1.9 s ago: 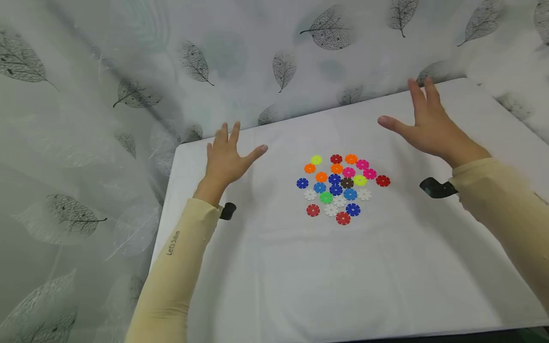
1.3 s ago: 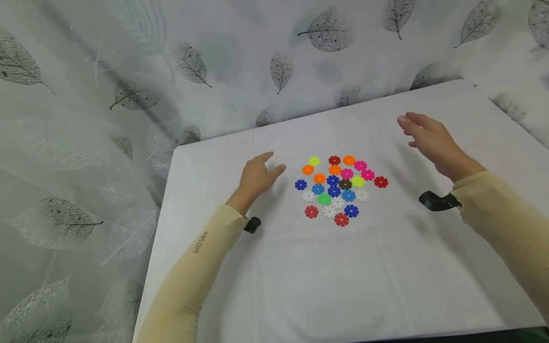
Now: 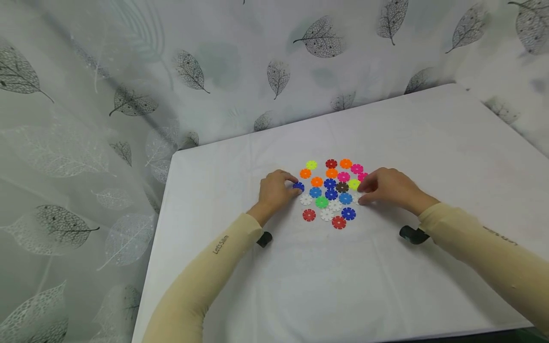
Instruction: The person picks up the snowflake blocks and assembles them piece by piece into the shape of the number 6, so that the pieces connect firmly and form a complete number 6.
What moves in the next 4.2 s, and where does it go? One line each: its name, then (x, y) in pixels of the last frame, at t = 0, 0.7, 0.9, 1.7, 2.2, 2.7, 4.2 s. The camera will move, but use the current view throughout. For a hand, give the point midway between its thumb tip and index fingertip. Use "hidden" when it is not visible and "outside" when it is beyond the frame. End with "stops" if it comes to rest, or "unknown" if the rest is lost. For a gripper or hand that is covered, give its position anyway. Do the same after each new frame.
dark blue snowflake block: (298, 188) (289, 185) (290, 184) (295, 183) (294, 181) (299, 185) (278, 184)
white snowflake block: (359, 198) (343, 195) (326, 190) (305, 175) (301, 173) (303, 178) (278, 175)
left hand: (301, 187) (290, 182) (291, 181) (296, 180) (296, 178) (299, 181) (283, 172)
right hand: (362, 198) (348, 196) (332, 189) (311, 174) (307, 171) (310, 176) (347, 156)

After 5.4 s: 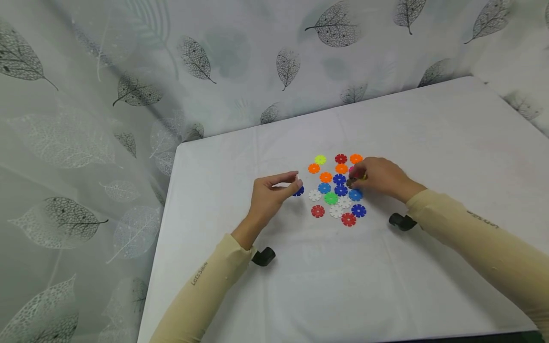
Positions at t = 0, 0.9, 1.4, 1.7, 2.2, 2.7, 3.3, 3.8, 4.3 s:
white snowflake block: (298, 180) (305, 178) (306, 181) (306, 182) (309, 182) (310, 182) (310, 187) (295, 186) (292, 184)
brown snowflake block: (351, 183) (315, 170) (310, 171) (310, 171) (311, 172) (311, 173) (314, 176) (299, 175) (295, 174)
left hand: (302, 178) (308, 178) (309, 179) (309, 180) (313, 181) (316, 181) (316, 175) (300, 173) (296, 172)
right hand: (354, 183) (323, 168) (318, 170) (317, 171) (319, 172) (319, 176) (320, 178) (378, 137) (398, 160)

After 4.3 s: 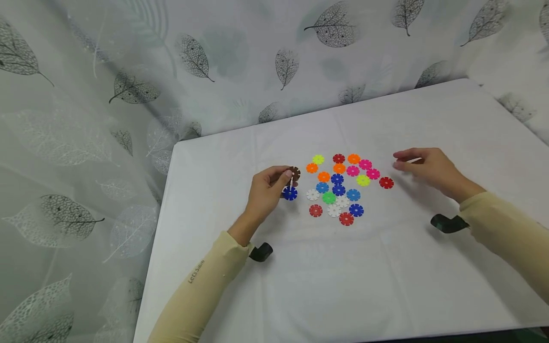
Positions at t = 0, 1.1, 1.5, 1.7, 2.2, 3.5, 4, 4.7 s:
dark blue snowflake block: (290, 193) (295, 195) (296, 196) (297, 198) (300, 195) (300, 198) (302, 201) (305, 207)
white snowflake block: (291, 184) (296, 185) (297, 186) (298, 187) (301, 185) (302, 186) (305, 191) (306, 196)
brown snowflake block: (294, 173) (297, 174) (299, 175) (300, 177) (304, 174) (307, 177) (310, 180) (309, 188)
red snowflake block: (386, 182) (388, 186) (366, 181) (345, 173) (317, 163) (314, 168) (318, 174) (316, 176)
left hand: (295, 171) (298, 172) (299, 173) (300, 174) (305, 172) (308, 171) (311, 174) (315, 178)
right hand: (395, 160) (388, 189) (366, 179) (348, 171) (324, 160) (320, 170) (321, 174) (327, 166)

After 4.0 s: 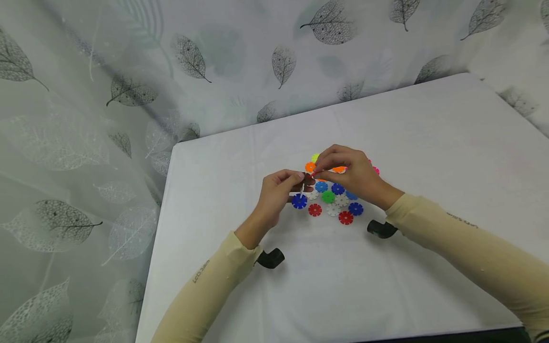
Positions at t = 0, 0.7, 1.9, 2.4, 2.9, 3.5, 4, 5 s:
dark blue snowflake block: (299, 201) (302, 207) (300, 197) (307, 194) (312, 196) (315, 202) (315, 204) (315, 209)
white snowflake block: (303, 191) (303, 196) (294, 188) (299, 188) (305, 190) (308, 195) (309, 197) (309, 200)
brown snowflake block: (307, 180) (306, 188) (294, 179) (294, 180) (299, 183) (303, 190) stops
red snowflake block: (313, 174) (310, 176) (294, 168) (293, 168) (299, 171) (307, 177) stops
pink snowflake block: (376, 171) (376, 171) (376, 171) (371, 170) (351, 168) (314, 163) (311, 166) (308, 172)
right hand: (319, 174) (324, 165) (376, 162) (374, 172) (355, 165) (319, 160) (316, 163) (314, 172)

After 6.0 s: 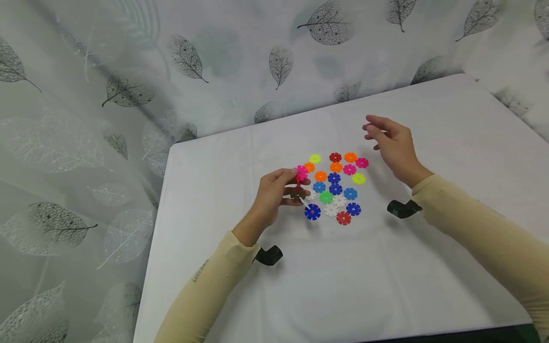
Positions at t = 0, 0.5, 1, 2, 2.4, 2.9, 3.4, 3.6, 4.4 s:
pink snowflake block: (362, 163) (362, 163) (361, 162) (332, 165) (320, 167) (316, 170) (314, 171) (313, 172) (308, 170)
right hand: (370, 121) (376, 144) (366, 160) (337, 162) (324, 166) (323, 166) (321, 168) (320, 169) (326, 160)

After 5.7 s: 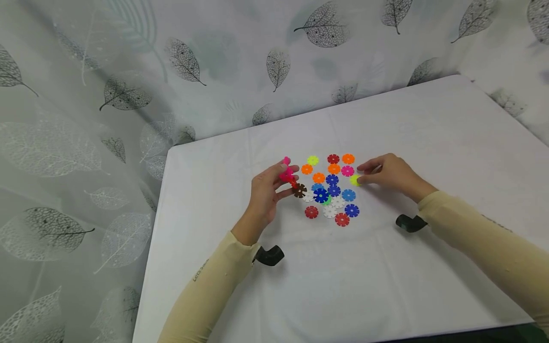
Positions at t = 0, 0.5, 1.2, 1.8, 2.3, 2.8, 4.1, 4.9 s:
dark blue snowflake block: (321, 195) (326, 196) (334, 211) (336, 213) (339, 212) (342, 208) (333, 198) (330, 187)
white snowflake block: (310, 193) (315, 195) (323, 207) (326, 210) (329, 210) (331, 207) (322, 200) (319, 189)
brown snowflake block: (299, 191) (304, 193) (312, 203) (316, 205) (318, 205) (320, 204) (312, 199) (308, 190)
red snowflake block: (293, 184) (298, 186) (307, 195) (311, 198) (314, 198) (315, 197) (305, 195) (299, 185)
pink snowflake block: (287, 175) (293, 179) (304, 186) (308, 188) (310, 190) (312, 189) (297, 189) (291, 179)
pink snowflake block: (287, 163) (293, 167) (305, 175) (311, 177) (312, 178) (313, 178) (296, 179) (288, 169)
neon yellow snowflake block: (355, 179) (357, 179) (328, 168) (318, 165) (316, 166) (315, 166) (294, 169) (284, 159)
left hand: (290, 162) (297, 165) (309, 175) (314, 179) (316, 179) (316, 178) (298, 170) (289, 160)
right hand: (360, 175) (359, 180) (333, 164) (325, 161) (323, 163) (321, 166) (347, 141) (356, 160)

